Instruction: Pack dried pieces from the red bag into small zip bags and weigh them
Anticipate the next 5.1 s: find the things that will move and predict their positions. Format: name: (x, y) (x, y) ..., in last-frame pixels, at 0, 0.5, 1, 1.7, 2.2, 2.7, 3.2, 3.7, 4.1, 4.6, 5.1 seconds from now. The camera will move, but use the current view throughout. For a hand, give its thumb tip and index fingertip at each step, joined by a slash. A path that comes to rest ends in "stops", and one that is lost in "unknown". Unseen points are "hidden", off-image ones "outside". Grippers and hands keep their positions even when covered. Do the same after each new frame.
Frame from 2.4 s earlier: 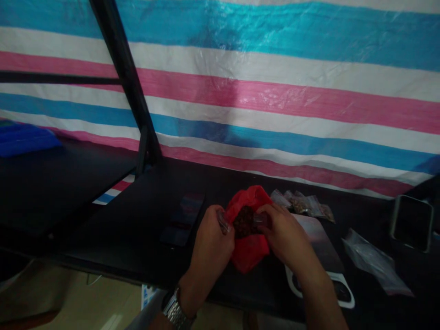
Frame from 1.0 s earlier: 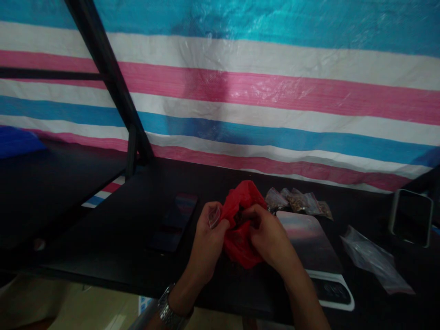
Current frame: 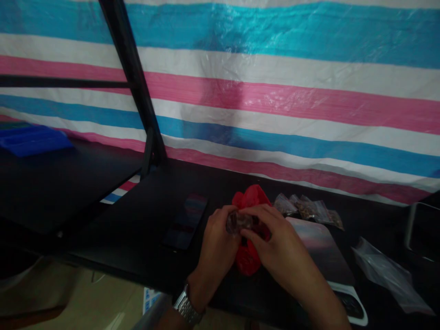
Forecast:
red plastic bag of dried pieces: (250, 229) (250, 229) (250, 229) (250, 229) (252, 223) (252, 219) (250, 223) stops
small clear zip bag: (232, 223) (238, 228) (234, 223) (231, 220) (225, 214) (226, 209) (223, 211) (227, 213) (233, 219) (231, 216) (224, 215)
small clear scoop cup: (245, 220) (242, 222) (238, 217) (267, 226) (264, 214) (255, 213) (247, 211) (250, 209) (241, 214) (251, 204) (257, 212)
left hand: (236, 228)/(240, 213) (249, 230)/(249, 212) (250, 224)/(246, 207) (245, 221)/(234, 208) (239, 215)/(234, 207) (244, 210)/(237, 202) (241, 209)/(234, 201) (241, 210)/(238, 203) (238, 222)/(241, 207) (240, 216)/(237, 206) (231, 218)/(232, 208)
right hand: (247, 228)/(235, 218) (258, 227)/(232, 220) (251, 222)/(229, 206) (271, 232)/(258, 223) (270, 219)/(259, 208) (261, 219)/(252, 212) (249, 216)/(247, 208) (251, 214)/(249, 206) (246, 220)/(233, 212) (256, 209)/(247, 202) (264, 219)/(252, 211)

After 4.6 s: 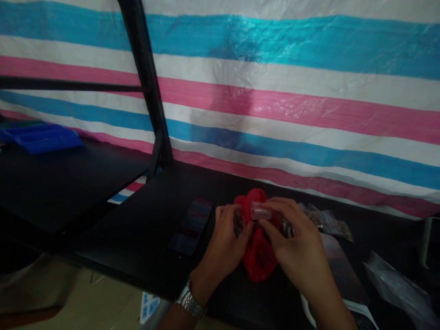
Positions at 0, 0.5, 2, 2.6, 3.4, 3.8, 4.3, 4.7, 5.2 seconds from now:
red plastic bag of dried pieces: (256, 235) (258, 232) (262, 247) (259, 244) (255, 250) (255, 250) (255, 250) (255, 250) (254, 235)
small clear zip bag: (238, 223) (229, 221) (223, 231) (218, 227) (228, 232) (232, 233) (230, 232) (207, 228) (239, 266)
small clear scoop cup: (261, 212) (266, 220) (270, 243) (264, 240) (250, 226) (242, 223) (243, 218) (257, 237) (278, 219)
left hand: (248, 223)/(245, 212) (238, 224)/(239, 215) (240, 242)/(237, 224) (239, 238)/(233, 222) (245, 234)/(242, 221) (245, 234)/(244, 219) (248, 229)/(242, 217) (229, 225)/(225, 226) (233, 263)/(249, 256)
right hand: (266, 217)/(257, 209) (272, 227)/(259, 218) (273, 255)/(257, 242) (261, 252)/(241, 232) (252, 238)/(244, 221) (250, 231)/(229, 218) (250, 224)/(237, 208) (259, 241)/(250, 231) (268, 219)/(261, 204)

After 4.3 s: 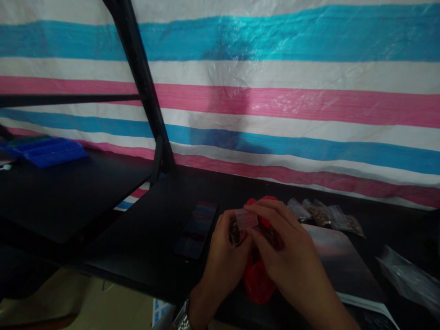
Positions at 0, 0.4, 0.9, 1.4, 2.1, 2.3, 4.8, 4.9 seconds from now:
red plastic bag of dried pieces: (260, 255) (260, 255) (259, 235) (256, 222) (250, 226) stops
small clear zip bag: (236, 233) (213, 231) (247, 267) (214, 234) (215, 253) (226, 278) (335, 253) (335, 253)
small clear scoop cup: (246, 219) (263, 237) (284, 218) (305, 216) (283, 243) (283, 243) hidden hidden
left hand: (253, 229)/(247, 218) (234, 226)/(229, 228) (241, 265)/(256, 257) (233, 232)/(230, 227) (236, 242)/(234, 241) (249, 260)/(249, 262) unknown
right hand: (255, 225)/(241, 209) (266, 241)/(256, 231) (273, 218)/(266, 203) (286, 214)/(280, 194) (291, 232)/(282, 224) (313, 264)/(301, 263) (368, 230)/(350, 228) (369, 229)/(350, 226)

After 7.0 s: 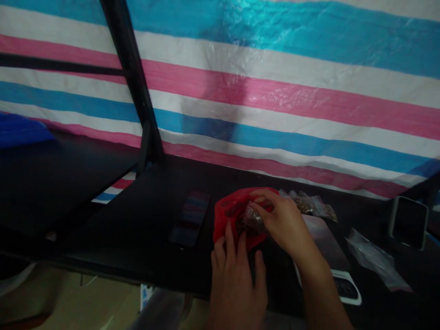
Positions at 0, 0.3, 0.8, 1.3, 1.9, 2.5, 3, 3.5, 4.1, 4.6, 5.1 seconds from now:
small clear zip bag: (253, 217) (246, 222) (247, 225) (247, 223) (275, 218) (322, 238) stops
left hand: (252, 252)/(245, 234) (251, 248)/(245, 228) (251, 246)/(246, 226) (251, 244)/(244, 223) (259, 238)/(264, 212) (299, 265)/(317, 255) (318, 304)/(351, 315) outside (307, 270)/(331, 286) (306, 270)/(330, 285) (304, 268)/(327, 285)
right hand: (251, 203)/(246, 197) (244, 209)/(240, 203) (247, 210)/(242, 205) (248, 206)/(244, 203) (283, 211)/(283, 203) (328, 221)/(322, 215) (342, 214)/(331, 210) (324, 212)/(318, 209) (320, 214)/(315, 209) (323, 212)/(317, 211) (320, 215)/(316, 211)

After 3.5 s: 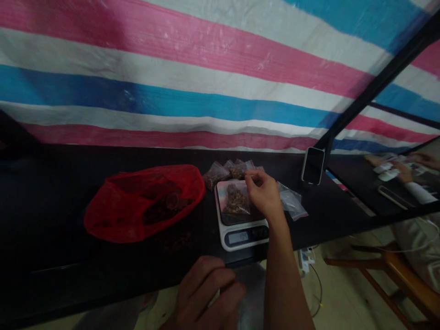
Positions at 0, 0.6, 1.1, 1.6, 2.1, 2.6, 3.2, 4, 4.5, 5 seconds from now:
small clear zip bag: (236, 200) (236, 198) (238, 198) (236, 199) (210, 193) (158, 211) (141, 218) (148, 217) (151, 214) (152, 210)
left hand: (221, 287)/(244, 290) (199, 243)/(219, 250) (201, 242)/(220, 248) (200, 241)/(218, 250) (197, 217)/(198, 204) (170, 210)/(179, 208) (161, 210)/(172, 208) (159, 209)/(166, 206) (164, 210)/(169, 205) (160, 215)/(160, 205)
right hand: (246, 176)/(243, 174) (243, 179)/(242, 175) (245, 177)/(243, 176) (243, 180)/(242, 177) (223, 174)/(228, 166) (163, 187)/(159, 181) (148, 190)/(149, 185) (158, 189)/(158, 185) (158, 191)/(156, 186) (153, 188)/(152, 182)

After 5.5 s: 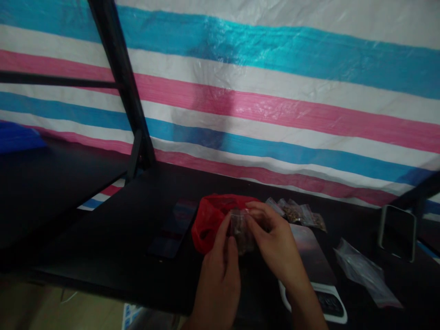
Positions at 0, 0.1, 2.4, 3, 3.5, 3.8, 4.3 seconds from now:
small clear zip bag: (241, 231) (247, 227) (302, 250) (271, 250) (236, 237) (224, 236) (222, 233)
left hand: (238, 235)/(228, 218) (242, 238)/(232, 216) (285, 283)/(296, 287) (267, 243)/(269, 238) (227, 226)/(235, 227) (218, 224)/(229, 226) (215, 225)/(223, 226)
right hand: (245, 214)/(243, 206) (256, 215)/(256, 204) (312, 230)/(305, 230) (283, 232)/(281, 230) (244, 224)/(252, 220) (229, 222)/(234, 210) (219, 222)/(225, 212)

